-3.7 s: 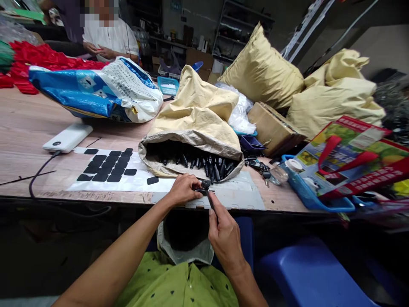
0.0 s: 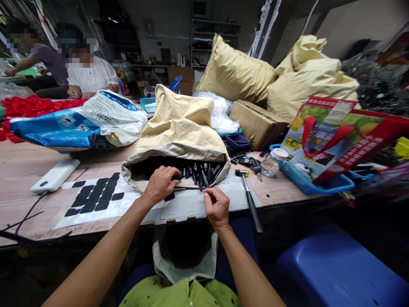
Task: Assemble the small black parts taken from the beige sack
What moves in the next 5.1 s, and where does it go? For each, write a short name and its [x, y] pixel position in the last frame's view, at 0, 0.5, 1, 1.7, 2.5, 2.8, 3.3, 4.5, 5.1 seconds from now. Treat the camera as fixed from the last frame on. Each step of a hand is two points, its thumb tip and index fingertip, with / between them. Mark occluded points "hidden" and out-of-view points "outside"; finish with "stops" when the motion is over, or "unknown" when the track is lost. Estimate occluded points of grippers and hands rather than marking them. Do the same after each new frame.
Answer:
small black cylindrical part: [176, 177] [192, 194] stops
left hand: [178, 180]/[179, 176] [192, 197]/[195, 191] [192, 194]/[195, 191] [190, 196]/[194, 197] [190, 191]/[193, 188] [190, 193]/[193, 191] stops
right hand: [206, 194]/[202, 194] [199, 198]/[196, 191] [197, 197]/[197, 197] [195, 195]/[199, 202] [195, 198]/[194, 192] [195, 196]/[197, 194] [195, 197]/[196, 195] [195, 196]/[195, 199] [234, 188]/[236, 185]

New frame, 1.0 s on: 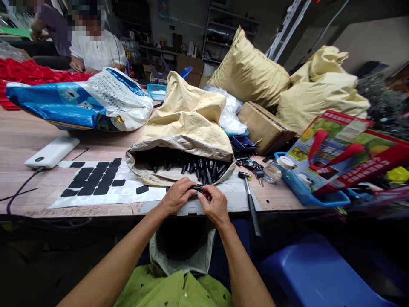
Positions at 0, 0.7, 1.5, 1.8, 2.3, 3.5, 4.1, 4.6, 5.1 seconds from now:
small mallet with black handle: [250, 201] [250, 201] [250, 201] [250, 201] [250, 201] [250, 201] [249, 198] [247, 200] [213, 206]
right hand: [200, 194]/[200, 194] [199, 192]/[202, 199] [198, 194]/[198, 188] [199, 193]/[201, 191] [199, 193]/[199, 192] [198, 193]/[197, 196] [239, 191]/[240, 187] [245, 209]/[245, 197] [218, 220]/[213, 199]

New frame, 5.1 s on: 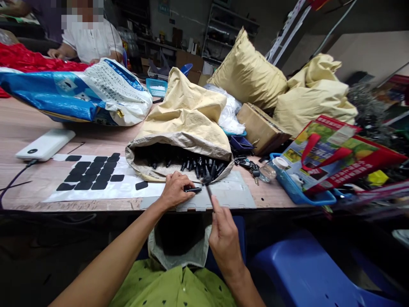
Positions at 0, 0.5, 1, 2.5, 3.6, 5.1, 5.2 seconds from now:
small mallet with black handle: [212, 203] [220, 204] [215, 207] [247, 203] [234, 200] stops
small black cylindrical part: [192, 189] [192, 188] [192, 189] [193, 187] [185, 179] [189, 190] [189, 191]
left hand: [194, 193]/[195, 188] [194, 192]/[195, 188] [194, 189]/[194, 189] [194, 188]/[194, 188] [185, 173]/[184, 185] [186, 192]/[182, 195] [187, 196]/[183, 194]
right hand: [217, 216]/[213, 196] [222, 214]/[220, 196] [218, 218]/[215, 200] [248, 212]/[247, 195] [241, 185]/[241, 181] stops

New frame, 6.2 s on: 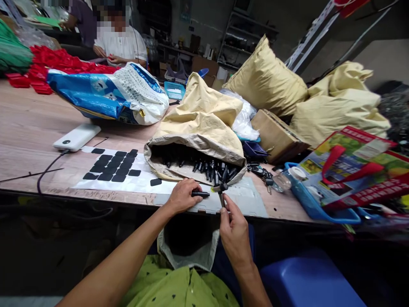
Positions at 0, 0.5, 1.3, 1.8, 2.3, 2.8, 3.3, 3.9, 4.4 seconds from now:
small mallet with black handle: [224, 207] [217, 211] [216, 212] [271, 221] [267, 216] stops
right hand: [223, 208]/[222, 193] [219, 212]/[213, 195] [221, 211]/[214, 194] [263, 205]/[260, 195] [210, 196]/[206, 188] [210, 191]/[207, 192] [222, 190]/[210, 195] [207, 201]/[210, 196] [207, 195]/[209, 203]

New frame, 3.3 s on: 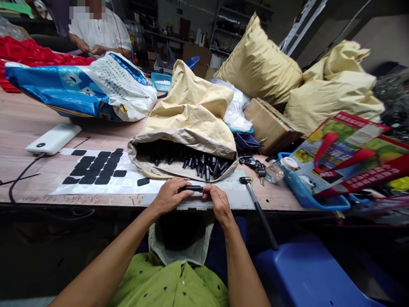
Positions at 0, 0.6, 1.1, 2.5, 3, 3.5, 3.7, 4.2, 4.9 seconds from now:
small mallet with black handle: [259, 210] [259, 210] [259, 210] [259, 210] [259, 210] [259, 210] [257, 205] [253, 203] [210, 207]
left hand: [192, 192]/[193, 188] [192, 192]/[192, 192] [192, 193]/[187, 197] [186, 195]/[185, 197] [161, 155]/[157, 153] [191, 192]/[195, 183] [193, 193]/[196, 187] stops
right hand: [212, 186]/[201, 192] [197, 198]/[200, 193] [198, 192]/[200, 199] [208, 189]/[204, 194] [207, 189]/[205, 195] [222, 186]/[218, 188] [249, 190]/[251, 189] [246, 201]/[251, 197] [212, 206]/[206, 189]

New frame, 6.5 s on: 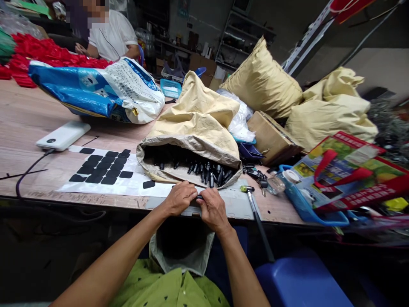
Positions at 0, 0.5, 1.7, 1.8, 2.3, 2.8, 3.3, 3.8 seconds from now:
small black cylindrical part: [212, 179] [212, 179] [212, 179] [212, 179] [210, 181] [212, 192] [197, 194] [196, 195]
left hand: [198, 193]/[193, 201] [197, 191]/[190, 200] [190, 246]/[191, 248] [182, 246]/[183, 244] [206, 190]/[215, 186] [210, 196]/[212, 193] [198, 199]/[199, 193] [196, 198]/[197, 194]
right hand: [200, 198]/[199, 201] [199, 201]/[200, 197] [216, 192]/[208, 194] [215, 191]/[208, 194] [226, 193]/[217, 196] [227, 193]/[218, 196] [246, 192]/[244, 191] [259, 214]/[260, 214]

